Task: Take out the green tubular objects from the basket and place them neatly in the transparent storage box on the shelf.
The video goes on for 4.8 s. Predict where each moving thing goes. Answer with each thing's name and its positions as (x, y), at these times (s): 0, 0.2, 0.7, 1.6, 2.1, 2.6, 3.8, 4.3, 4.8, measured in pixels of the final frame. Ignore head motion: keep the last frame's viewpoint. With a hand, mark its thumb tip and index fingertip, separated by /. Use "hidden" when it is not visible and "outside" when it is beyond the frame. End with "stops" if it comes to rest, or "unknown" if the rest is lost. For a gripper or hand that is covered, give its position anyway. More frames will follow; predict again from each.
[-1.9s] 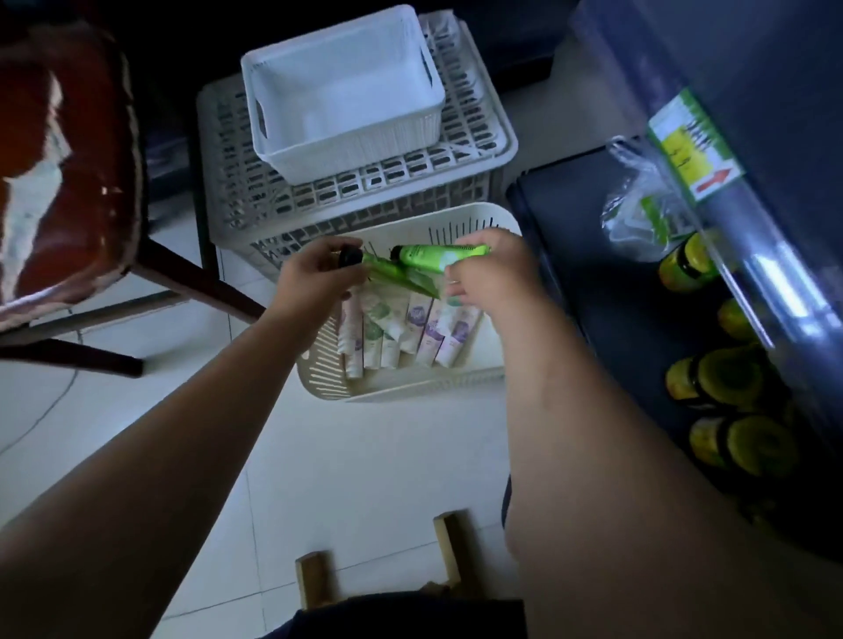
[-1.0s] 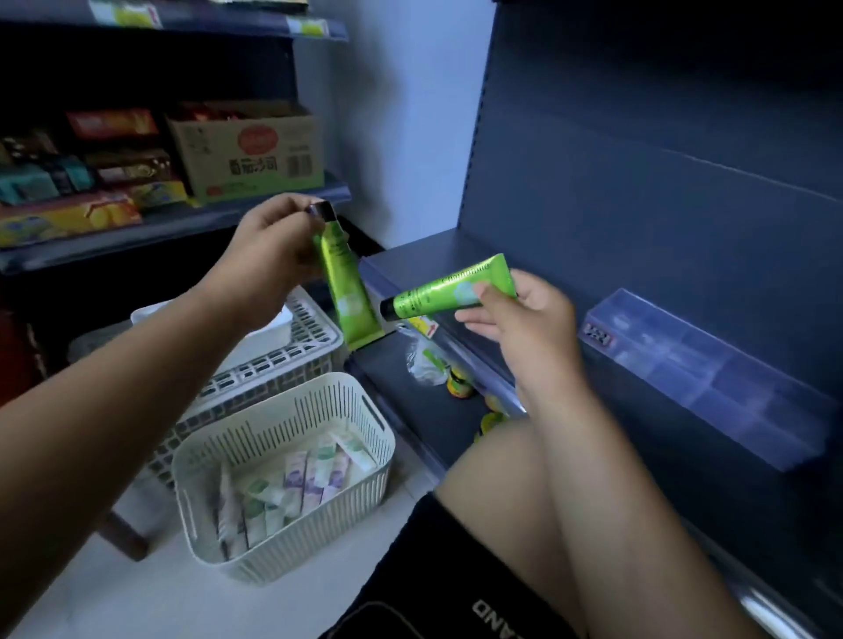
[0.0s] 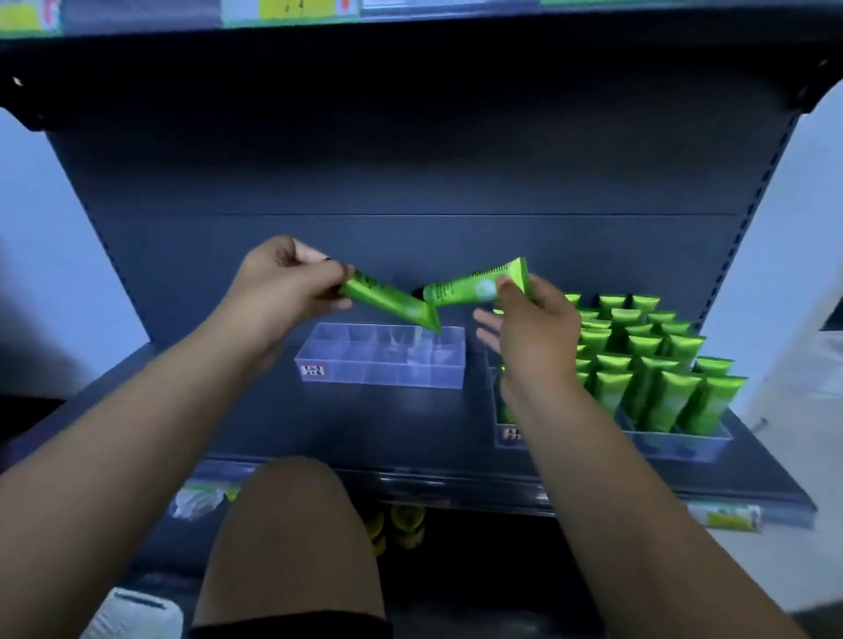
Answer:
green tube with black cap: (386, 298) (438, 283) (544, 263) (638, 281) (628, 316) (617, 332) (622, 354) (615, 350) (612, 349)
green tube with black cap: (474, 286) (505, 287) (584, 239) (717, 277) (712, 282) (682, 298) (699, 296) (679, 317) (659, 343)
left hand: (343, 268)/(322, 268) (396, 293)/(373, 294) (570, 260)/(538, 279) (645, 256)/(636, 254) (632, 294)/(628, 286) (623, 315)/(618, 310) (613, 348)/(620, 345) (604, 346)/(609, 341) (600, 342)/(607, 342)
right hand: (504, 279)/(502, 275) (527, 282)/(531, 276) (578, 246)/(571, 241) (752, 272)/(742, 268) (746, 274)/(740, 270) (716, 284)/(705, 280) (730, 276)/(725, 268) (699, 292)/(696, 282) (663, 325)/(660, 322)

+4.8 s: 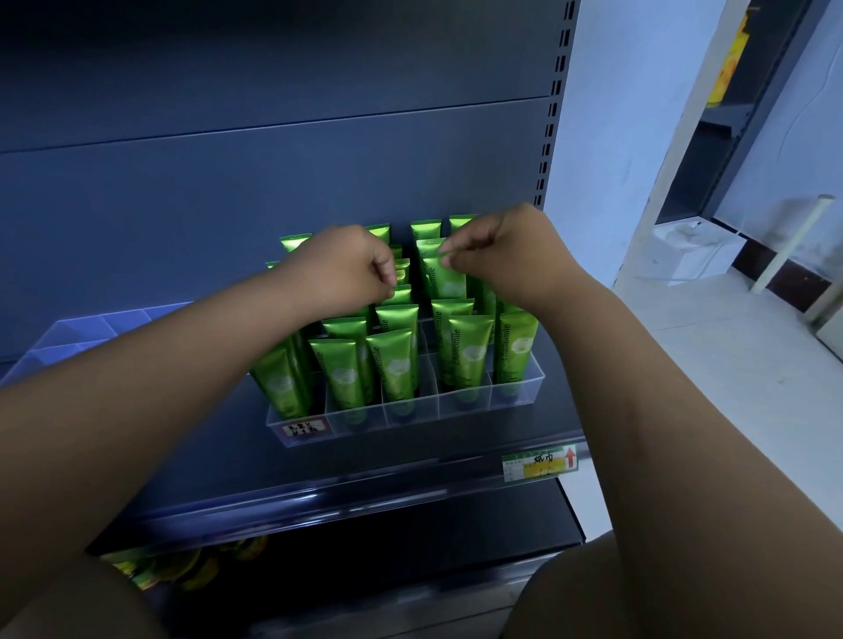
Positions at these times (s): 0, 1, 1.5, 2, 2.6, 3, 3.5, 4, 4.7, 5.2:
left hand: (388, 290)/(394, 289) (391, 295)/(393, 294) (398, 272)/(390, 274) (343, 274)/(310, 231) (182, 262)/(220, 264) (208, 268)/(242, 258) (212, 270)/(238, 264) (307, 350)/(321, 317) (321, 344)/(328, 328) (319, 342)/(316, 342)
right hand: (448, 256)/(446, 252) (457, 278)/(446, 286) (466, 277)/(454, 286) (377, 258)/(396, 237) (291, 235)/(297, 210) (260, 259)/(265, 233) (280, 238)/(266, 224) (353, 355)/(358, 291) (342, 319)/(343, 315) (335, 313)/(335, 318)

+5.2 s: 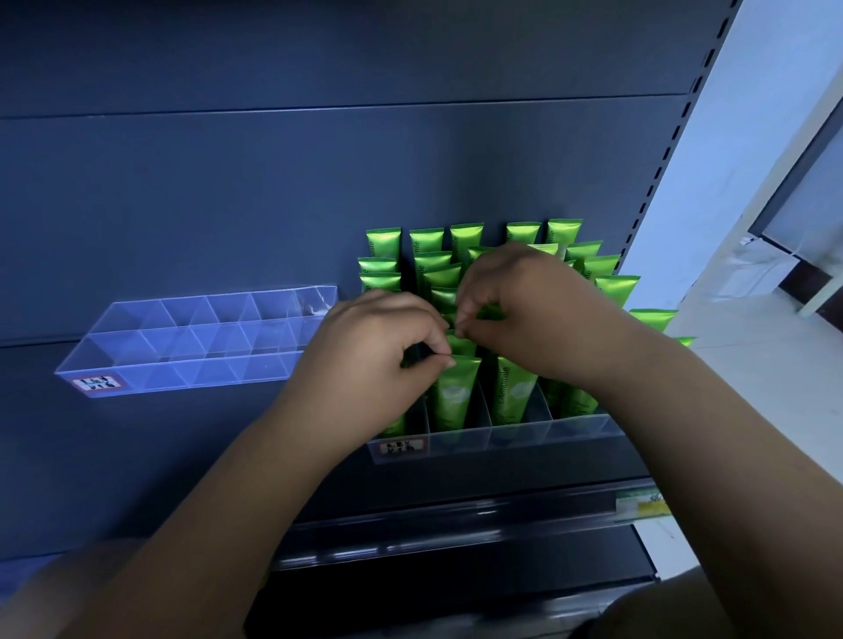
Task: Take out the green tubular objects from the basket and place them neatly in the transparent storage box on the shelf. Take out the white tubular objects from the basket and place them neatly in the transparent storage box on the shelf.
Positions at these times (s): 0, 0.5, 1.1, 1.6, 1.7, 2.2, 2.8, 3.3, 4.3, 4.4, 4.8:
left hand: (450, 358)/(444, 358) (456, 353)/(449, 355) (455, 358)/(446, 358) (455, 357)/(442, 359) (456, 357)/(443, 359) (459, 349)/(448, 334) (452, 345)/(442, 334) (362, 303)/(321, 255) unknown
right hand: (461, 325)/(461, 330) (462, 324)/(457, 329) (480, 294)/(466, 300) (466, 299)/(466, 304) (470, 301)/(467, 303) (467, 301)/(459, 308) (471, 300)/(462, 305) (386, 299)/(414, 238) outside outside outside

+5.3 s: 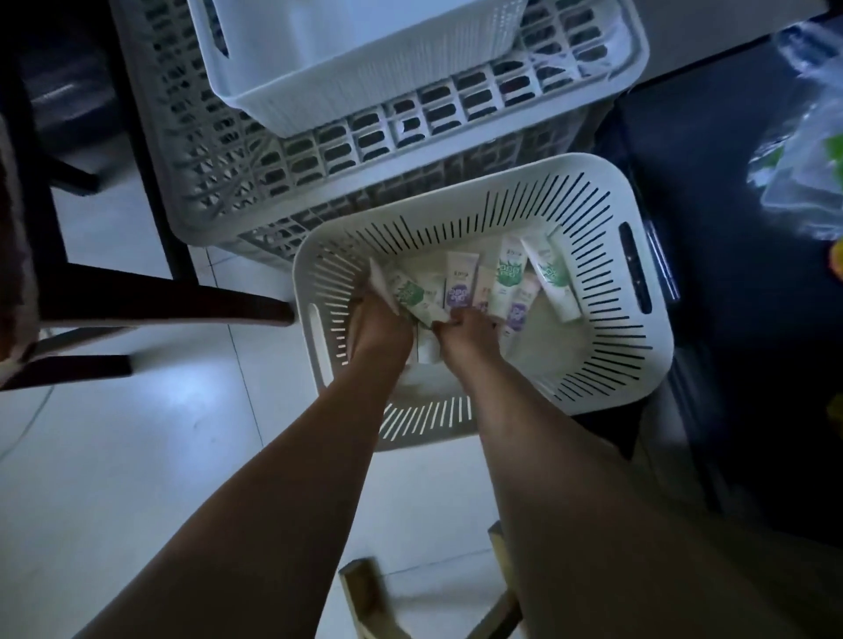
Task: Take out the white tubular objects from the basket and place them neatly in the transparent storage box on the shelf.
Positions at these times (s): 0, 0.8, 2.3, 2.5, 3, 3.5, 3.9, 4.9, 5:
white tube with purple label: (383, 289) (418, 295) hidden hidden hidden hidden hidden hidden hidden
left hand: (399, 314)/(373, 290) (431, 313)/(414, 304) unknown
right hand: (432, 322)/(442, 321) (426, 342)/(420, 350) unknown

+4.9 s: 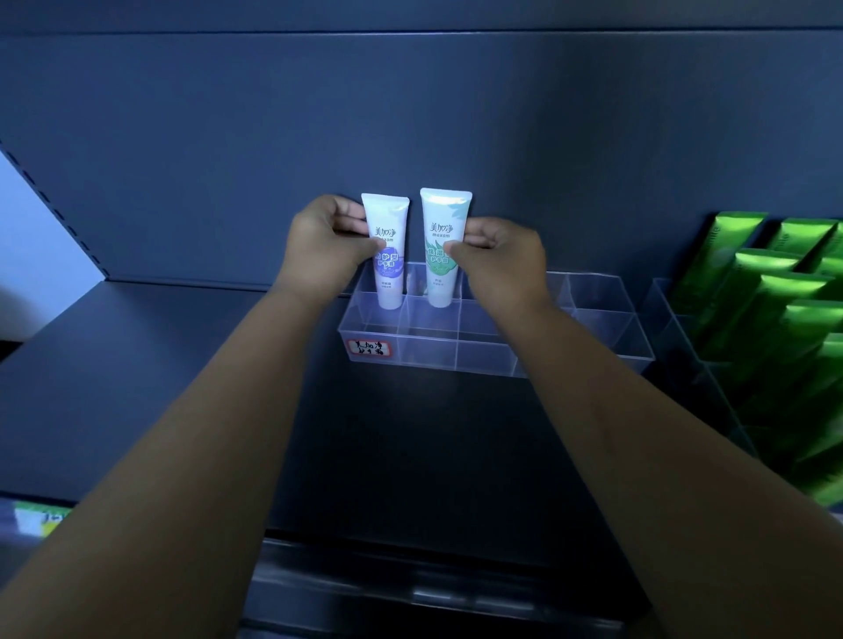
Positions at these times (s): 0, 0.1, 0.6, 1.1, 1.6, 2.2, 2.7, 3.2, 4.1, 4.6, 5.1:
white tube with green label: (443, 248) (440, 252) (441, 255) (440, 256) (433, 268) stops
left hand: (377, 248)/(364, 226) (379, 249)/(365, 227) (379, 249)/(371, 234) (387, 248)/(369, 246) (265, 284)/(222, 255) unknown
right hand: (452, 245)/(450, 228) (451, 248)/(449, 230) (452, 251)/(457, 238) (463, 264)/(467, 255) (364, 275)/(399, 274) unknown

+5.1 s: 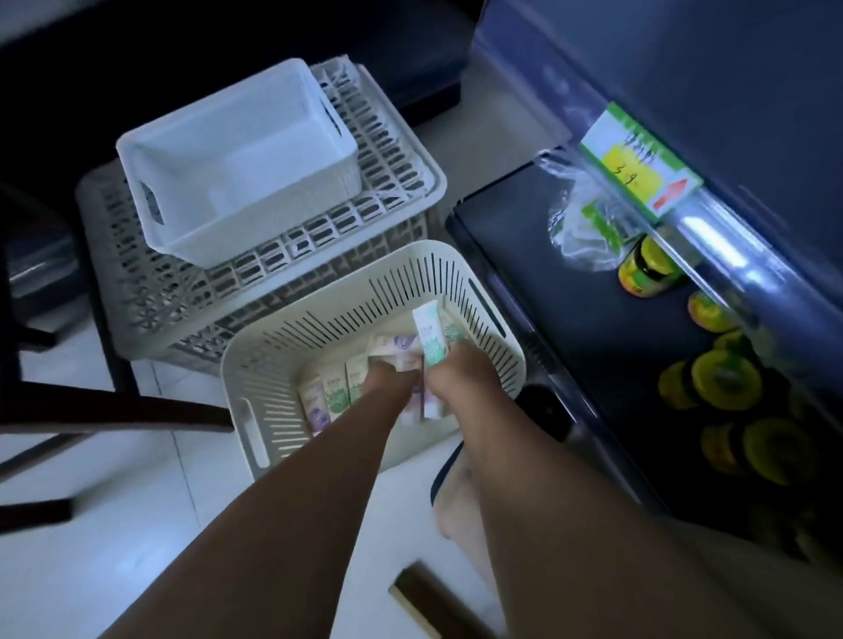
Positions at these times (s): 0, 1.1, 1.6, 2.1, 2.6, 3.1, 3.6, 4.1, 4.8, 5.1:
white tube with purple label: (410, 385) (327, 285) hidden hidden hidden hidden outside outside outside outside
white tube with green label: (432, 353) (418, 244) hidden hidden hidden hidden hidden outside outside outside
left hand: (422, 373)/(406, 379) (329, 282)/(335, 282) unknown
right hand: (434, 371)/(448, 352) (408, 279)/(410, 256) unknown

